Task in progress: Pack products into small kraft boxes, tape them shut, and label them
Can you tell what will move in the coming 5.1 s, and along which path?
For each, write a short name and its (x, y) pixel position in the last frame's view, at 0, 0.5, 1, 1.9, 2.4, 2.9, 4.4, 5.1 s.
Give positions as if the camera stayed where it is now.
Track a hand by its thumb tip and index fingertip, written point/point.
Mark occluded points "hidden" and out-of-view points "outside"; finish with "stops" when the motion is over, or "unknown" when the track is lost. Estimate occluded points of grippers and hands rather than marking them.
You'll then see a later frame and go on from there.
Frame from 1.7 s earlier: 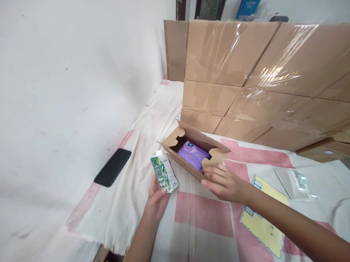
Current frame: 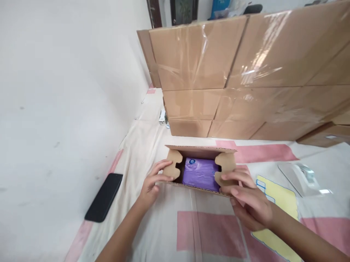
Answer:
small kraft box with purple pack: (200, 170) (200, 187) (196, 179) (182, 183) (182, 183) (182, 183) (182, 183) (203, 182)
strip of clear tape: hidden hidden hidden hidden (337, 199) (345, 211) outside (231, 181)
left hand: (155, 194)/(173, 182) (185, 193)/(171, 166) (216, 212)/(219, 184) (311, 199)/(308, 164) (315, 202)/(306, 164) (313, 201)/(306, 164) unknown
right hand: (235, 196)/(230, 189) (250, 191)/(259, 164) (268, 204)/(257, 187) (310, 185)/(323, 191) (335, 196)/(346, 204) (348, 214)/outside outside (238, 187)/(238, 196)

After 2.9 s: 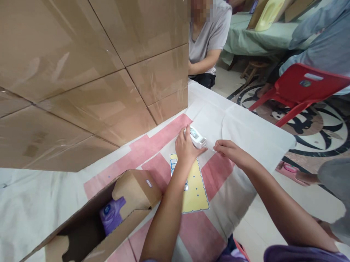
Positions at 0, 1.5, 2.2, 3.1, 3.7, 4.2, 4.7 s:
small kraft box with purple pack: (101, 222) (101, 222) (125, 200) (130, 204) (129, 207) (129, 201) (130, 201)
strip of clear tape: (212, 148) (173, 198) (86, 221) (91, 226) (90, 231) (96, 231) (100, 221)
right hand: (213, 148)/(222, 152) (182, 206)/(190, 211) (93, 223)/(99, 231) (94, 222)/(99, 237) (97, 227)/(100, 241) (102, 230)/(108, 235) (105, 224)/(112, 226)

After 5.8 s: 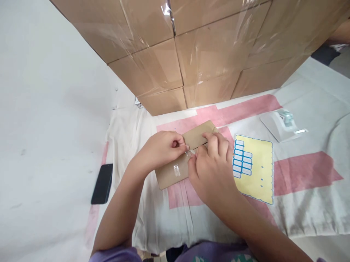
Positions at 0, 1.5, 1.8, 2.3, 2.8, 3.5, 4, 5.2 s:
left hand: (187, 147)/(179, 154) (186, 148)/(174, 156) (189, 149)/(181, 156) (190, 149)/(179, 152) (189, 149)/(180, 152) (188, 148)/(171, 147) (195, 156)/(175, 149) (256, 188)/(248, 161)
right hand: (195, 154)/(197, 156) (201, 159)/(200, 156) (201, 159)/(200, 155) (201, 160)/(200, 156) (201, 160)/(199, 154) (200, 160)/(194, 145) (201, 161)/(195, 146) (249, 150)/(246, 138)

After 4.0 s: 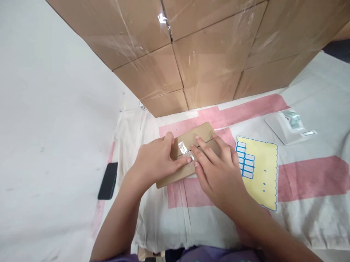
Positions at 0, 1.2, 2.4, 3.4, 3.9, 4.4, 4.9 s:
small kraft box with purple pack: (185, 154) (179, 160) (179, 160) (179, 160) (179, 160) (179, 160) (186, 155)
yellow sheet with rows of blue-edged labels: (256, 172) (253, 176) (273, 195) (266, 193) (254, 169) (269, 185) (269, 185)
small blue-edged white label: hidden hidden hidden (261, 162) (265, 170) (246, 141) (220, 145)
left hand: (191, 157)/(173, 149) (259, 193)/(250, 164) (262, 167)/(262, 174) (261, 167)/(262, 166) (258, 176)/(260, 172) unknown
right hand: (197, 162)/(193, 147) (252, 153)/(249, 140) (277, 162)/(282, 174) (276, 166)/(285, 162) (273, 145)/(264, 140) (250, 143)/(250, 147) (224, 146)/(220, 147)

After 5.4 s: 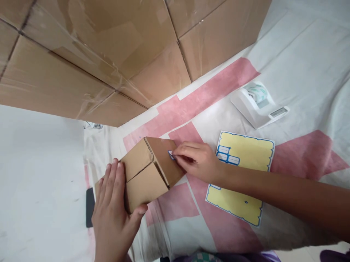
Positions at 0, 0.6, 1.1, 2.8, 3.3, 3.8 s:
small kraft box with purple pack: (145, 172) (145, 172) hidden (158, 182) hidden outside
right hand: (177, 155)/(172, 158) (177, 156)/(170, 158) (178, 155)/(169, 157) (177, 146)/(172, 139) unknown

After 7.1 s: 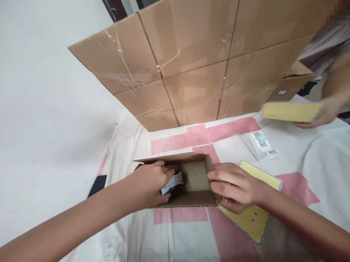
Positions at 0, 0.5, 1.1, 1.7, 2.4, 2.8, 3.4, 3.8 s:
green and white drink carton: (174, 180) (180, 178) (180, 176) (176, 173) stops
small kraft box with notched flaps: (180, 180) (179, 175) (177, 175) (175, 170) (171, 171) (172, 173) (175, 176) (173, 180)
right hand: (222, 189)/(213, 195) (214, 184)/(208, 191) (214, 184)/(208, 190) (214, 187)/(202, 181) (200, 176)/(203, 141) (201, 185)/(193, 170) (273, 145)/(271, 149) (261, 149)/(269, 150)

